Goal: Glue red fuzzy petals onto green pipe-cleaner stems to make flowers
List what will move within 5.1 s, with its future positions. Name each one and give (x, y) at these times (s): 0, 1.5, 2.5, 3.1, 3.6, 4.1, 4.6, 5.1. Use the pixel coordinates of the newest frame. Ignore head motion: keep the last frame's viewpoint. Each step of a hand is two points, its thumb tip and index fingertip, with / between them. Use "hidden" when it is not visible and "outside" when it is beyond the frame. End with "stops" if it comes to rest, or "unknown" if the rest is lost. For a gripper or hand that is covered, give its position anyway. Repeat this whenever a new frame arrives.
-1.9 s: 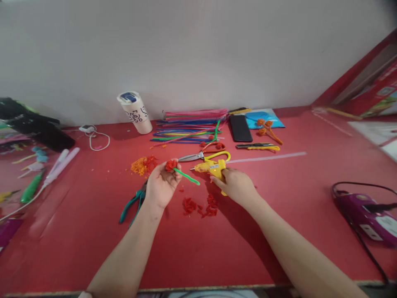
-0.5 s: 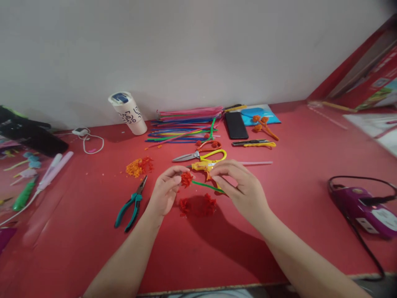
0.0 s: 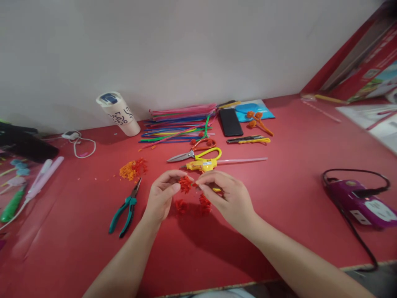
left hand: (181, 185)/(183, 176) (187, 186)/(187, 177) (186, 186)/(188, 176) (188, 185)/(189, 175) (189, 184)/(189, 174) (190, 185)/(190, 178) (191, 188)/(192, 180) (189, 184)/(190, 179)

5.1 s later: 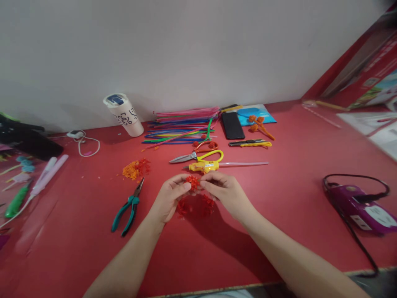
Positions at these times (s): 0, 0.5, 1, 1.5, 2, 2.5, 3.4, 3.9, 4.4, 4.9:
red fuzzy flower with green stem: (194, 182) (189, 175) (182, 172) (188, 175) (185, 175) (191, 178) (194, 182) (193, 181) (192, 179) (188, 178)
left hand: (192, 184)/(193, 180) (187, 177)/(187, 173) (182, 173)/(180, 171) (186, 176)/(188, 173) (183, 177)/(186, 174) (190, 182)/(190, 175) (194, 186)/(192, 178) (192, 183)/(191, 179) (192, 182)/(193, 175) (187, 179)/(188, 177)
right hand: (202, 181)/(201, 186) (197, 187)/(193, 190) (208, 171)/(209, 178) (192, 188)/(189, 187) (211, 167)/(214, 178) (199, 181)/(198, 184) (200, 179)/(201, 182) (200, 178)/(200, 182) (199, 179)/(198, 180) (205, 176)/(201, 177)

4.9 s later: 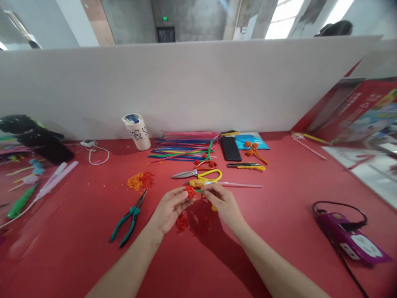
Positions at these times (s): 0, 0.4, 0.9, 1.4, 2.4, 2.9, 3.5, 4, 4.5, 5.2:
red fuzzy flower with green stem: (190, 192) (185, 187) (190, 193) (196, 201) (198, 201) (198, 202) (198, 206) (199, 199) (197, 201) (196, 202)
left hand: (189, 193)/(190, 191) (180, 187)/(182, 188) (190, 199)/(189, 188) (197, 205)/(196, 196) (199, 205)/(197, 197) (198, 209)/(198, 199) (193, 211)/(196, 204) (188, 206)/(195, 194) stops
right hand: (205, 192)/(202, 193) (212, 187)/(209, 187) (202, 197)/(196, 196) (203, 195)/(202, 200) (205, 199)/(204, 201) (207, 204)/(204, 203) (207, 209)/(204, 207) (208, 201)/(205, 203) (203, 215)/(197, 214) (202, 218)/(195, 216)

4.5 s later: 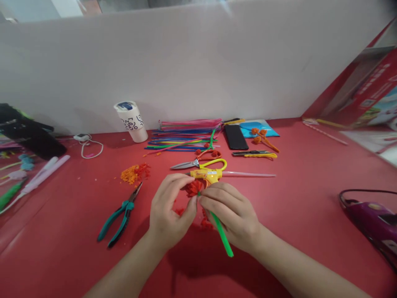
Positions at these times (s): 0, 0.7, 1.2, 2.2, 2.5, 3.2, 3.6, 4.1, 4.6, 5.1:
red fuzzy flower with green stem: (197, 190) (196, 190) (195, 187) (196, 185) (197, 188) (198, 189) (200, 195) (189, 186) (176, 175) (191, 182)
left hand: (191, 195)/(196, 182) (189, 194)/(196, 183) (192, 195)/(196, 181) (194, 191)/(189, 183) (196, 194)/(194, 185) (198, 195)/(196, 185) (195, 201)/(197, 182) (185, 190)/(186, 176) (174, 178)/(172, 168) (194, 188)/(187, 174)
right hand: (205, 206)/(197, 205) (203, 209)/(195, 207) (210, 194)/(203, 197) (212, 186)/(210, 189) (211, 186)/(206, 189) (209, 187)/(208, 194) (211, 183)/(204, 179) (224, 169)/(222, 181) (234, 156)/(241, 169) (205, 187)/(202, 188)

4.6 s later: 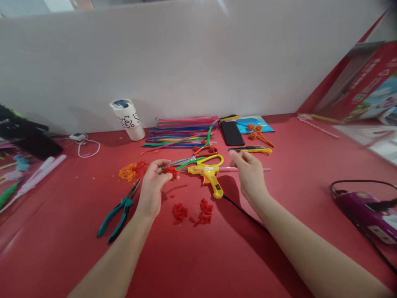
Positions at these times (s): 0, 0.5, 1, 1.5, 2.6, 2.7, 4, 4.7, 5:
red fuzzy flower with green stem: (172, 171) (188, 177) (191, 180) (196, 183) (189, 177) (187, 177) (174, 169) stops
yellow hot glue gun: (208, 173) (208, 173) (208, 173) (208, 173) (208, 173) (208, 173) (213, 162) (215, 182) (214, 183)
left hand: (171, 174)/(169, 164) (190, 182)/(184, 170) (194, 186)/(190, 176) (196, 191)/(192, 177) (186, 179)/(190, 169) (183, 176)/(189, 170) (168, 167)/(172, 163) (165, 166)/(166, 168) (166, 167)/(167, 168)
right hand: (229, 151)/(236, 163) (201, 181)/(198, 182) (201, 182)/(198, 186) (205, 180)/(203, 183) (203, 183)/(199, 185) (205, 177)/(202, 181) (212, 170)/(214, 171) (204, 190)/(214, 197) (203, 191)/(211, 196)

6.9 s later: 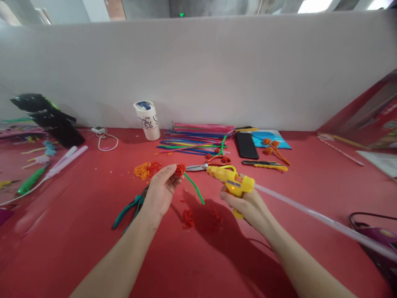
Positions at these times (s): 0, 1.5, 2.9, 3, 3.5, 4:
red fuzzy flower with green stem: (180, 171) (192, 182) (208, 186) stops
yellow hot glue gun: (233, 181) (220, 186) stops
left hand: (177, 166)/(177, 169) (189, 175)/(188, 178) (207, 189)/(203, 182) stops
right hand: (222, 194)/(222, 195) (213, 189)/(212, 189) (216, 186)/(217, 190) (216, 186)/(217, 191) (215, 187)/(215, 189) (217, 182)/(215, 188)

